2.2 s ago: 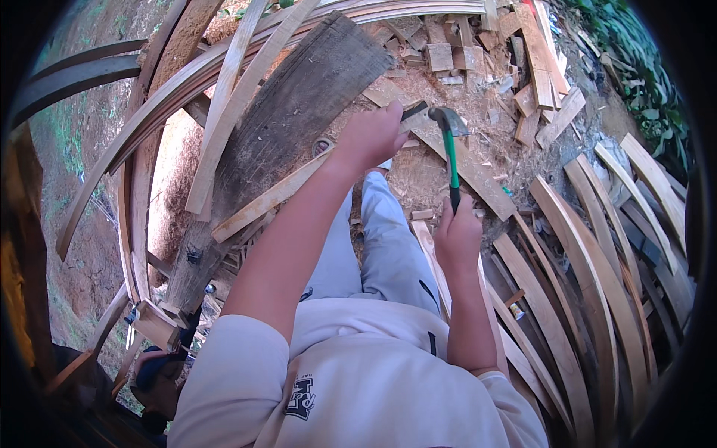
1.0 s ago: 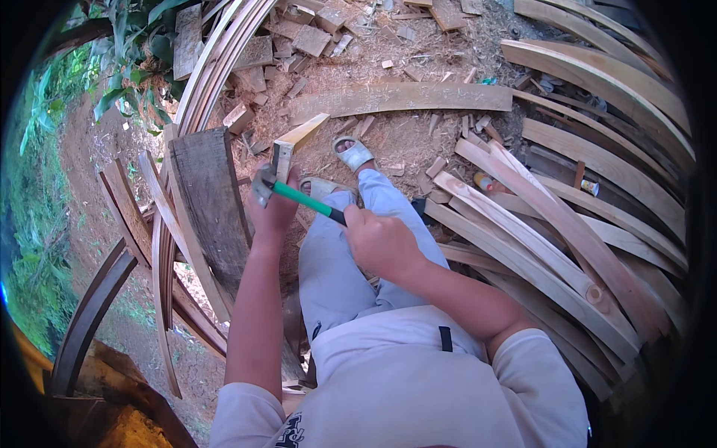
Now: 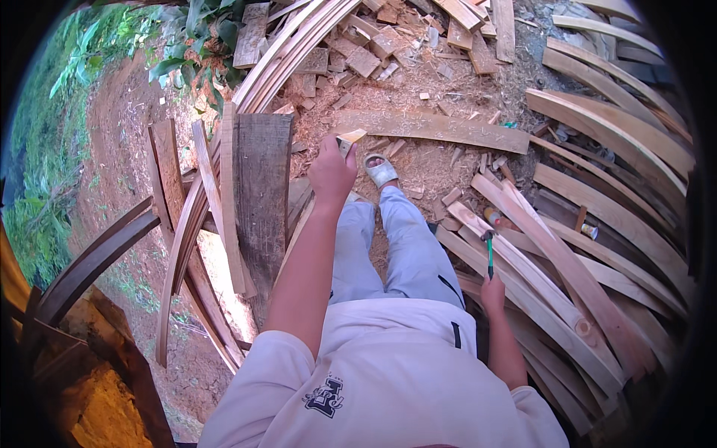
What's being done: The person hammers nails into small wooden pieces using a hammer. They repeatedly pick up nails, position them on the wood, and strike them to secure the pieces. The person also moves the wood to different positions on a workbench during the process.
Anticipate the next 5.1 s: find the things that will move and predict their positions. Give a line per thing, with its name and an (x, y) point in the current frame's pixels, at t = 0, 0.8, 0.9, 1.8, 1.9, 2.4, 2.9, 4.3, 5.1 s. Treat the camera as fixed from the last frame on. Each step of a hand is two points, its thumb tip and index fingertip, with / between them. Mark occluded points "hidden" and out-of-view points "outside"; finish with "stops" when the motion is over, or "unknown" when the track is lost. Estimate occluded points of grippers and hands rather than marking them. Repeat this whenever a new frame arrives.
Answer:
claw hammer with green and black handle: (490, 255) (436, 162) (420, 155) (364, 157) (361, 158) (355, 164) (368, 160) (511, 145) hidden
L-shaped frame of joined pale wooden slats: (345, 143) (333, 225) (321, 249) (270, 235) (268, 235) (261, 230) (274, 221) (289, 243) (297, 242)
left hand: (354, 147)/(336, 138) (349, 241)/(315, 222) (343, 271)/(303, 252) (275, 325)/(235, 311) (273, 326)/(233, 311) (258, 303)/(228, 293) (283, 235)/(256, 231) (311, 174)/(302, 166) (306, 320)/(303, 322)
right hand: (485, 274)/(488, 279) (425, 150)/(424, 176) (413, 133)/(406, 163) (321, 153)/(328, 156) (316, 156)/(326, 159) (312, 159)/(322, 163) (348, 167)/(361, 177) (507, 159)/(513, 165) (388, 164)/(397, 166)

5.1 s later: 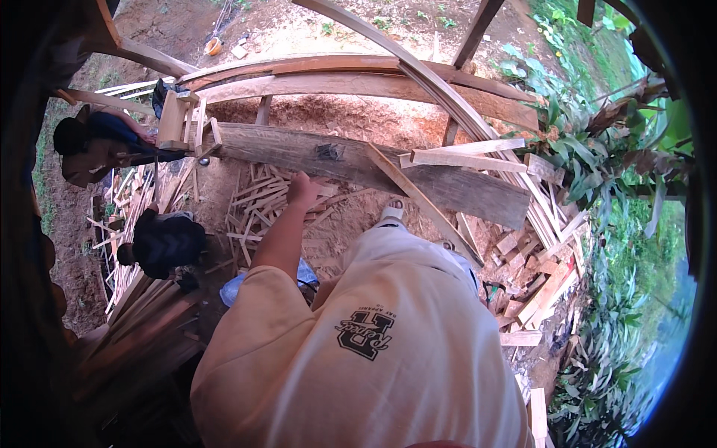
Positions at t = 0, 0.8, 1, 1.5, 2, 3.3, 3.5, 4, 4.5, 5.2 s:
claw hammer with green and black handle: hidden hidden hidden (475, 302) (483, 268) (485, 256) (487, 255) stops
L-shaped frame of joined pale wooden slats: (423, 202) (423, 202) (423, 202) (423, 202) (423, 202) (435, 216) (437, 216) (436, 215) stops
left hand: (314, 184)/(308, 178) (347, 163)/(347, 163) (346, 164)/(347, 163) (339, 162)/(337, 159) (296, 142)/(295, 139) (481, 244)/(481, 242) (482, 244)/(483, 242) (480, 241)/(482, 239) (478, 241)/(479, 239) (475, 234)/(478, 232)
right hand: (464, 274)/(461, 279) (451, 301)/(448, 308) (450, 314)/(448, 321) (461, 301)/(457, 305) (470, 252)/(466, 256) (468, 248)/(466, 261) (469, 247)/(468, 260) (470, 244)/(467, 258) stops

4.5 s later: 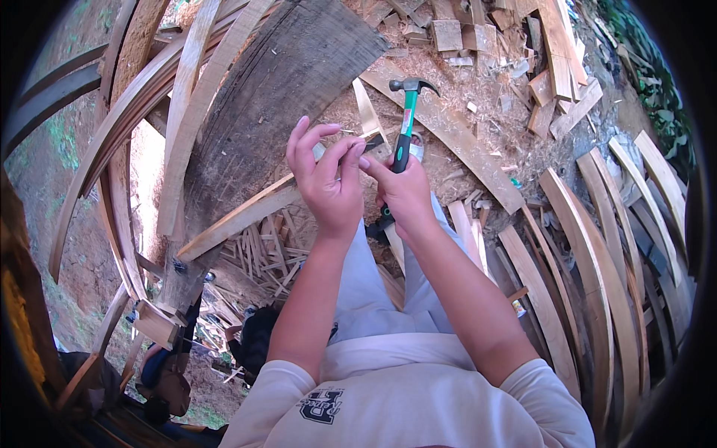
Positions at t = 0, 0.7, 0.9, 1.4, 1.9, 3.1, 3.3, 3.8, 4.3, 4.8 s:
claw hammer with green and black handle: (407, 123) (404, 117) (403, 114) (401, 114) (404, 111) (401, 106) (400, 106) (399, 103) (411, 93) (458, 121)
small metal nail: (358, 151) (349, 148) (348, 146) (346, 146) (359, 146) (363, 143) (361, 142) (362, 139) (376, 120) (373, 116)
left hand: (358, 146)/(357, 143) (345, 143)/(344, 136) (344, 141)/(344, 134) (344, 141)/(346, 135) (350, 144)/(349, 138) (353, 148)/(357, 138) (354, 147)/(354, 137) (355, 142)/(354, 132) (366, 132)/(367, 127) (372, 120)/(372, 115)
right hand: (358, 158)/(391, 165) (350, 153)/(382, 160) (348, 152)/(381, 160) (346, 154)/(379, 160) (353, 151)/(385, 157) (351, 152)/(383, 156) (350, 152)/(382, 157) (348, 150)/(381, 153) (374, 146)/(403, 143) (443, 180)/(453, 183)

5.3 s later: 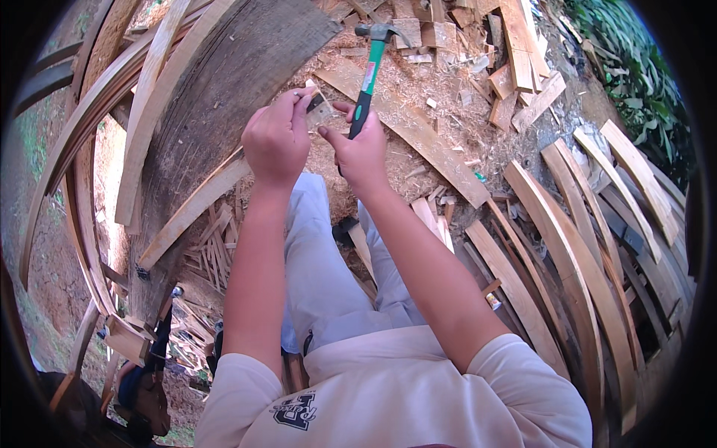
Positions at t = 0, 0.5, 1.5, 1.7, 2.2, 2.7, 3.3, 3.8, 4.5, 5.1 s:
claw hammer with green and black handle: (370, 78) (369, 68) (379, 47) (380, 47) (380, 46) (383, 46) (403, 92) (386, 92) (387, 80) (380, 73)
L-shaped frame of joined pale wooden slats: (226, 177) (227, 181) (242, 161) (242, 160) (244, 159) (245, 158) (235, 164) (230, 166) stops
small metal nail: (303, 95) (312, 98) (325, 71) (326, 69) (327, 68) (331, 68) (347, 70) (345, 64) (343, 53) (341, 53)
left hand: (305, 99)/(308, 94) (305, 99)/(310, 95) (330, 76)/(336, 69) (332, 75)/(337, 68) (333, 74)/(336, 69) (333, 74)/(339, 67) (342, 78)/(344, 70) (344, 75)/(348, 67) (339, 70)/(343, 62) (338, 66)/(343, 58)
right hand: (320, 130)/(343, 117) (320, 123)/(343, 108) (339, 102)/(363, 93) (339, 101)/(362, 92) (340, 100)/(363, 92) (351, 100)/(374, 94) (449, 164)/(446, 110) (436, 167)/(436, 113) (427, 159)/(428, 109) (426, 153)/(427, 103)

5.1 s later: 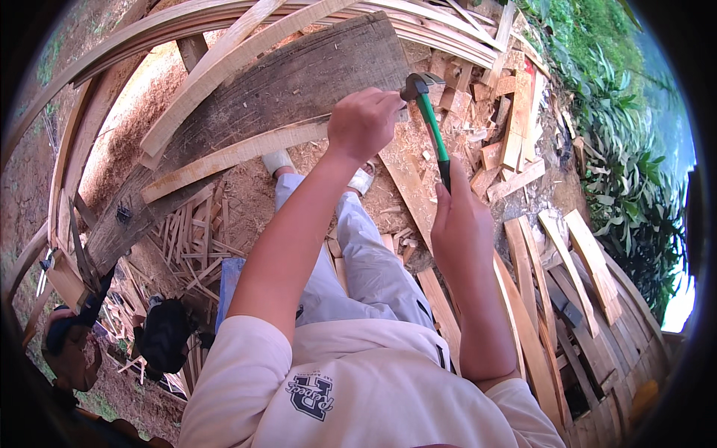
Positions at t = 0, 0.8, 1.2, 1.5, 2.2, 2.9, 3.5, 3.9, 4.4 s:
claw hammer with green and black handle: (434, 129) (458, 141) (461, 125) (467, 121) (437, 128) (477, 113) (462, 118) (440, 129) (438, 130)
small metal nail: (401, 97) (411, 98) (411, 91) (412, 88) hidden hidden hidden hidden hidden
left hand: (394, 106)/(401, 102) (395, 128)/(404, 96) (396, 119)/(399, 95) stops
right hand: (444, 193)/(455, 161) (461, 201)/(469, 174) (457, 190)/(468, 161) (456, 188)/(465, 157) (446, 189)/(457, 160) (453, 187)/(468, 155) (451, 183)/(464, 156) (450, 185)/(462, 158) (447, 188)/(459, 165)

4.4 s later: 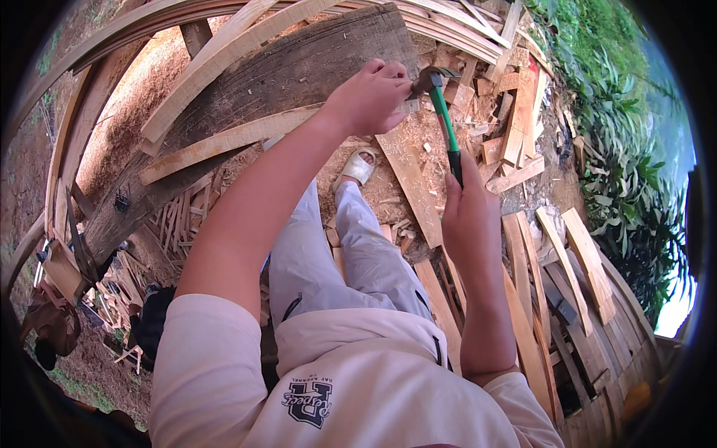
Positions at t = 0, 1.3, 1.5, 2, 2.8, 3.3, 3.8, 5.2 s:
claw hammer with green and black handle: (446, 123) (449, 125) (495, 115) (489, 127) (445, 119) (496, 108) (468, 116) (526, 107)
left hand: (400, 110)/(412, 88) (401, 110)/(412, 87) (402, 113)/(409, 90) (400, 119)/(409, 83) (400, 108)/(393, 53) stops
right hand: (453, 182)/(464, 159) (455, 180)/(468, 158) (466, 176)/(479, 154) (479, 186)/(483, 173) (455, 171)/(464, 176) (465, 175)/(472, 182) (467, 174)/(473, 177) (481, 174)/(487, 172)

